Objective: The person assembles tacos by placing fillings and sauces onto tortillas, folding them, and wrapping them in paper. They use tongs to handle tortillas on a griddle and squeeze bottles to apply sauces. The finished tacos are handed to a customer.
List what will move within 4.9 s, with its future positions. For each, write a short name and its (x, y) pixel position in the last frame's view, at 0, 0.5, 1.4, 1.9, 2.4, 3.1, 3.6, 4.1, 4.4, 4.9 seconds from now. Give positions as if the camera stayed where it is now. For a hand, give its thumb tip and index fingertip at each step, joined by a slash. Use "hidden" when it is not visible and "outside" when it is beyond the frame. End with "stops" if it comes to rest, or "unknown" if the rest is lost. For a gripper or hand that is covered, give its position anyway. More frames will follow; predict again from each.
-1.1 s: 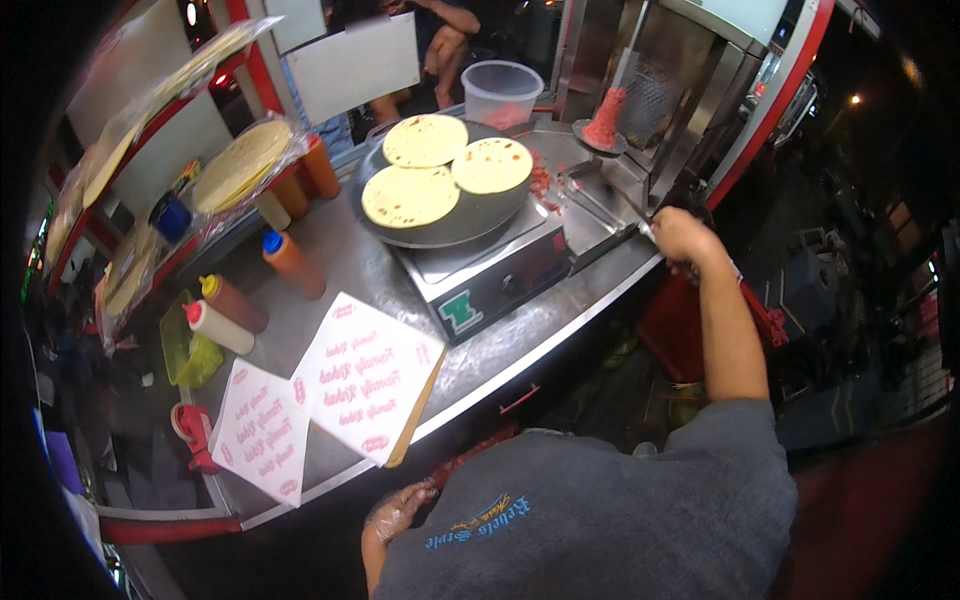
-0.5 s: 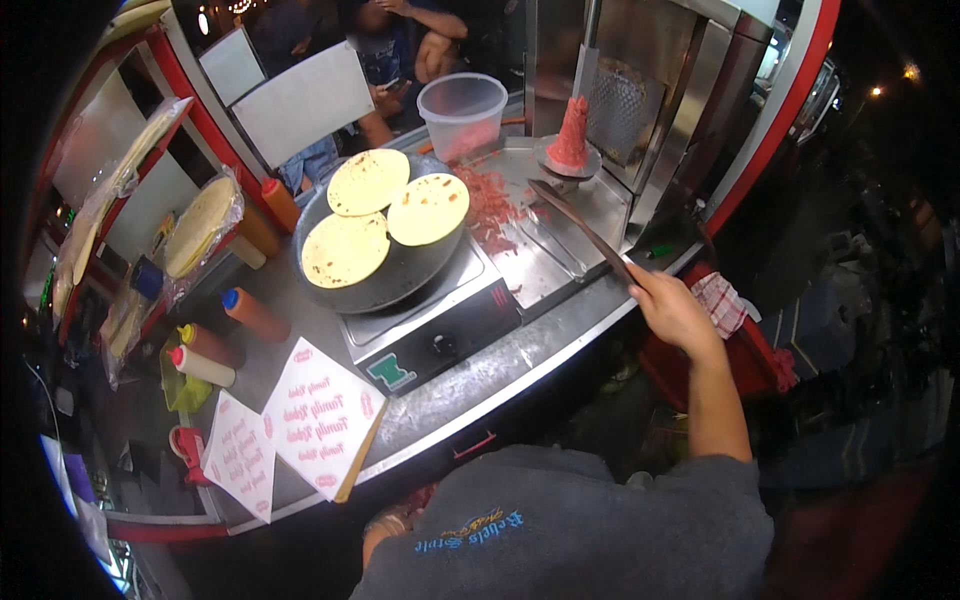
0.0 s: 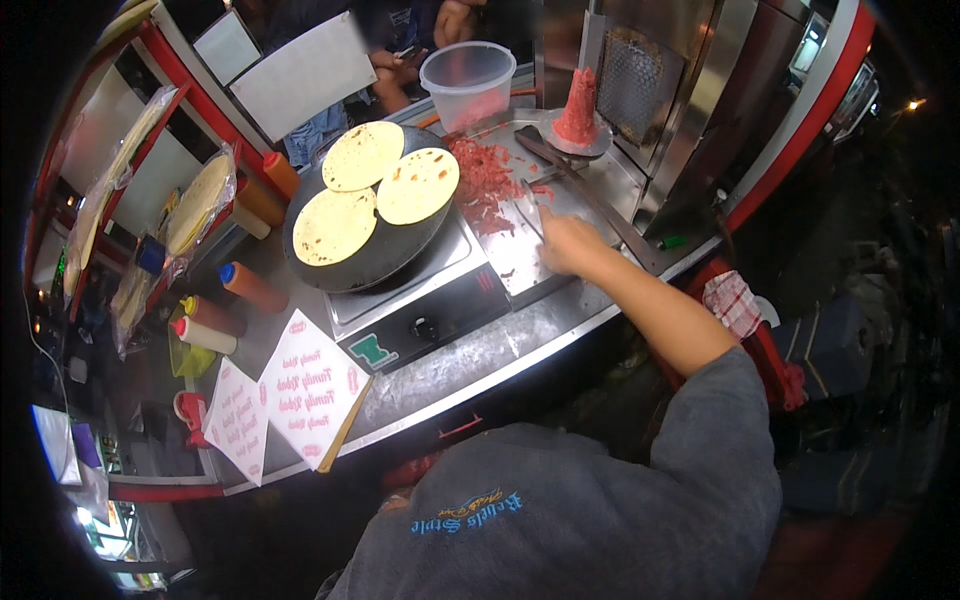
metal tongs: (533, 213) (532, 218) (438, 209) (422, 129) (332, 147) (437, 142) (374, 127) (389, 155) (378, 221) (534, 183)
large round tortilla: (334, 226) (334, 226) (334, 226) (334, 226) (307, 190) (326, 239) stops
left hand: (408, 479)/(406, 476) (417, 497)/(415, 496) (419, 511)/(418, 513) (419, 508)/(415, 506) (382, 505)/(393, 509) (382, 501)/(385, 502) unknown
right hand: (551, 239)/(554, 219) (552, 221)/(552, 219) (498, 206)/(475, 192) (481, 132)/(463, 122) (370, 150)/(358, 133) (457, 143)/(470, 160) (400, 143)/(402, 131) (414, 157)/(409, 145) (415, 215)/(404, 195) (547, 201)/(554, 178)

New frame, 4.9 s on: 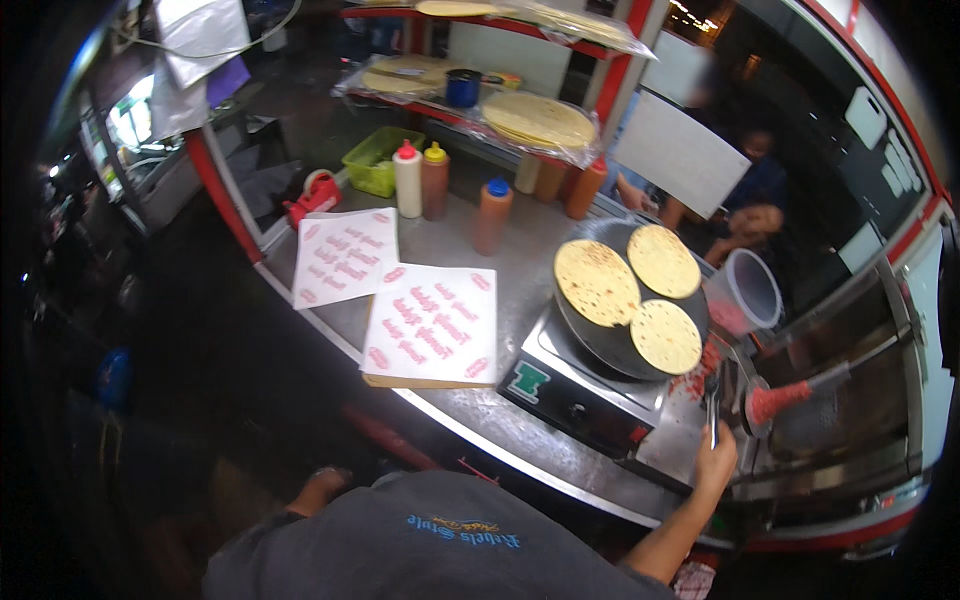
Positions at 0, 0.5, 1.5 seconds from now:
metal tongs: (713, 408) (684, 423) (684, 423)
left hand: (351, 477)/(348, 480) (405, 429)/(404, 425) (322, 430)/(323, 433)
right hand: (705, 425)/(720, 417) (632, 449)/(636, 443) (446, 499)/(454, 491)

